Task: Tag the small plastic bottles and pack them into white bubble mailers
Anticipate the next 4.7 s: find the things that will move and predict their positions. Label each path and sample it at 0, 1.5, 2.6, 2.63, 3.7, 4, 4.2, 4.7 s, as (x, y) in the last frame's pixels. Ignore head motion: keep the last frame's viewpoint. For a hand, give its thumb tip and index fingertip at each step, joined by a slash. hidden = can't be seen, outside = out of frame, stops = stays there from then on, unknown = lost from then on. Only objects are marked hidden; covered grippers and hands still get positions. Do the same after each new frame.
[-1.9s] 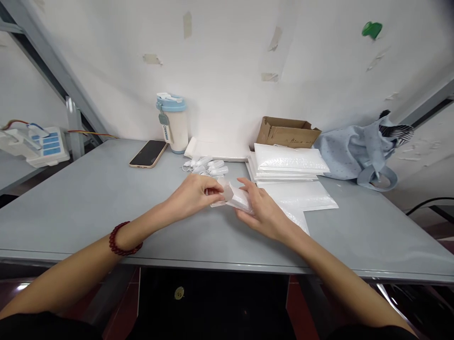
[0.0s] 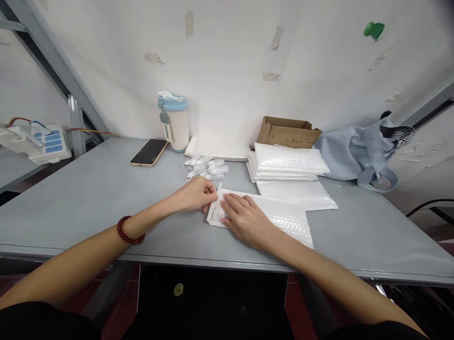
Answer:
white bubble mailer: (261, 218) (275, 198) (294, 151) stops
white bubble mailer: (219, 147) (219, 147) (219, 147) (219, 147) (219, 147) (229, 148) (228, 148) (226, 140)
left hand: (216, 198)/(214, 204) (226, 208)/(222, 214) (264, 147)/(260, 148) (263, 147)/(259, 148) (218, 155)/(219, 152) (221, 156)/(223, 155) (223, 156)/(224, 157) (221, 138)/(223, 138)
right hand: (222, 218)/(220, 204) (243, 205)/(237, 207) (293, 162)/(293, 154) (291, 163)/(292, 154) (284, 165)/(279, 155) stops

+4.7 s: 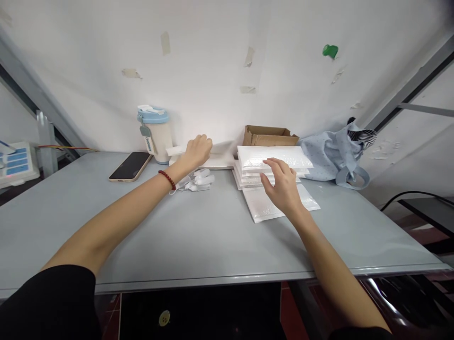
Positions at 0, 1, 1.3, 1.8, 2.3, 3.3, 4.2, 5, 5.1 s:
white bubble mailer: (209, 151) (219, 214) (214, 215) (228, 222) (228, 220) (242, 210) (232, 215) (238, 210) (238, 211)
small tagged plastic bottle: hidden hidden hidden hidden (185, 173) (195, 174) (208, 197) hidden hidden
left hand: (206, 148)/(208, 148) (202, 198)/(196, 207) (188, 206)/(178, 210) (212, 217)/(210, 212) (215, 202)/(205, 211) (189, 174)/(190, 177) (204, 195)/(209, 197) (185, 170)/(186, 175) (189, 174)/(189, 179)
right hand: (264, 173)/(261, 163) (229, 247)/(221, 194) (220, 240)/(219, 194) (224, 235)/(216, 193) (230, 225)/(218, 193) (237, 213)/(228, 187) (229, 221)/(219, 193) (234, 215)/(226, 187) (234, 214)/(227, 187)

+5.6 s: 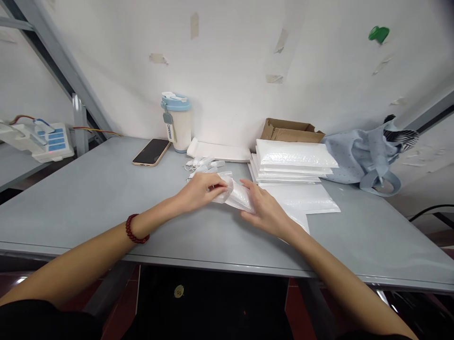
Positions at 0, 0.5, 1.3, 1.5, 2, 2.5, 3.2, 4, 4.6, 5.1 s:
white bubble mailer: (262, 202) (263, 206) (267, 201) (267, 201) (262, 211) (259, 209) (257, 214) (263, 219) (266, 218) (278, 200)
left hand: (224, 188)/(226, 193) (225, 199)/(230, 201) (207, 177)/(205, 180) (205, 175)/(203, 177) (223, 204)/(220, 213) (224, 198)/(223, 203) (213, 207)/(204, 209) (222, 209)/(226, 208) (221, 237)/(229, 203) (228, 220)/(230, 216)
right hand: (244, 211)/(238, 182) (242, 213)/(235, 185) (249, 206)/(245, 178) (248, 207)/(245, 178) (241, 219)/(232, 187) (241, 220)/(232, 187) (232, 218)/(225, 215) (223, 235)/(221, 214) (229, 231)/(224, 226) (247, 206)/(237, 205)

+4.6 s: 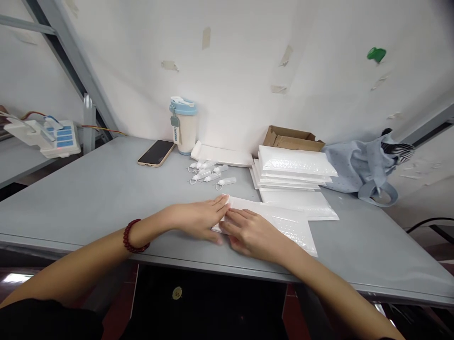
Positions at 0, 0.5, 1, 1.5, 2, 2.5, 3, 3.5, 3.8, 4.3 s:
white bubble mailer: (297, 161) (297, 161) (297, 161) (297, 161) (297, 161) (297, 161) (297, 161) (310, 176) (308, 169) (304, 161)
white bubble mailer: (267, 223) (282, 204) (320, 163) (311, 152) (309, 156) (313, 178) (308, 196) (310, 203) (313, 205) (311, 201)
left hand: (222, 239)/(231, 206) (230, 222)/(232, 219) (266, 170)/(258, 175) (273, 151)/(272, 152) (265, 143)/(258, 151) (267, 162)/(256, 172) (275, 183)/(262, 184) (280, 176)/(267, 190) (271, 164)/(271, 169) (267, 156)/(265, 157)
right hand: (230, 234)/(225, 228) (249, 209)/(239, 208) (284, 191)/(284, 183) (283, 188)/(288, 179) (281, 187)/(285, 178) (277, 186)/(286, 169) (279, 197)/(288, 183) (290, 212)/(283, 191) (302, 215)/(274, 191) (294, 203)/(273, 190)

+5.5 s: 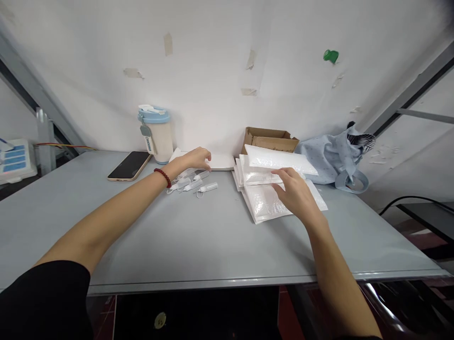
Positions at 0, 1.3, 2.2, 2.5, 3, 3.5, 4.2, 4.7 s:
white bubble mailer: (209, 161) (221, 212) (236, 215) (240, 220) (241, 223) stops
small tagged plastic bottle: hidden hidden hidden hidden (178, 173) (178, 173) (180, 164) (203, 197)
left hand: (210, 170)/(210, 161) (226, 223)/(233, 221) (202, 201)/(203, 204) (210, 210)/(212, 211) (209, 218)/(211, 218) (179, 173)/(178, 169) (173, 164)/(172, 165) (201, 205)/(204, 205)
right hand: (276, 183)/(269, 173) (244, 193)/(242, 189) (246, 192)/(241, 187) (212, 234)/(221, 190) (224, 226)/(218, 194) (226, 219)/(224, 200) stops

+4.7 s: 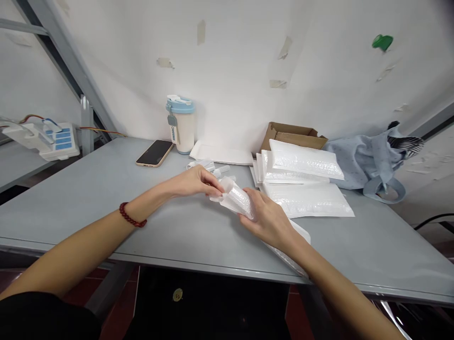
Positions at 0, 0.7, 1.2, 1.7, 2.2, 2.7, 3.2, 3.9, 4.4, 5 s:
white bubble mailer: (265, 220) (267, 221) (268, 222) (267, 226) (268, 228) (267, 229) (268, 227) (267, 229) (265, 227) (257, 228)
small tagged plastic bottle: (205, 164) (206, 165) (216, 166) hidden hidden hidden hidden hidden hidden hidden
small tagged plastic bottle: hidden hidden (228, 179) (228, 179) (228, 179) (228, 181) (217, 175) hidden hidden hidden
left hand: (222, 195)/(224, 196) (202, 169)/(200, 165) (209, 168)/(208, 166) unknown
right hand: (243, 213)/(241, 193) (243, 211)/(243, 191) (242, 212)/(242, 191) (238, 219)/(237, 198) (238, 218)/(237, 197) (239, 217)/(238, 196) (241, 214)/(241, 192) (236, 223)/(233, 197) (236, 217)/(236, 194) (228, 228)/(218, 212)

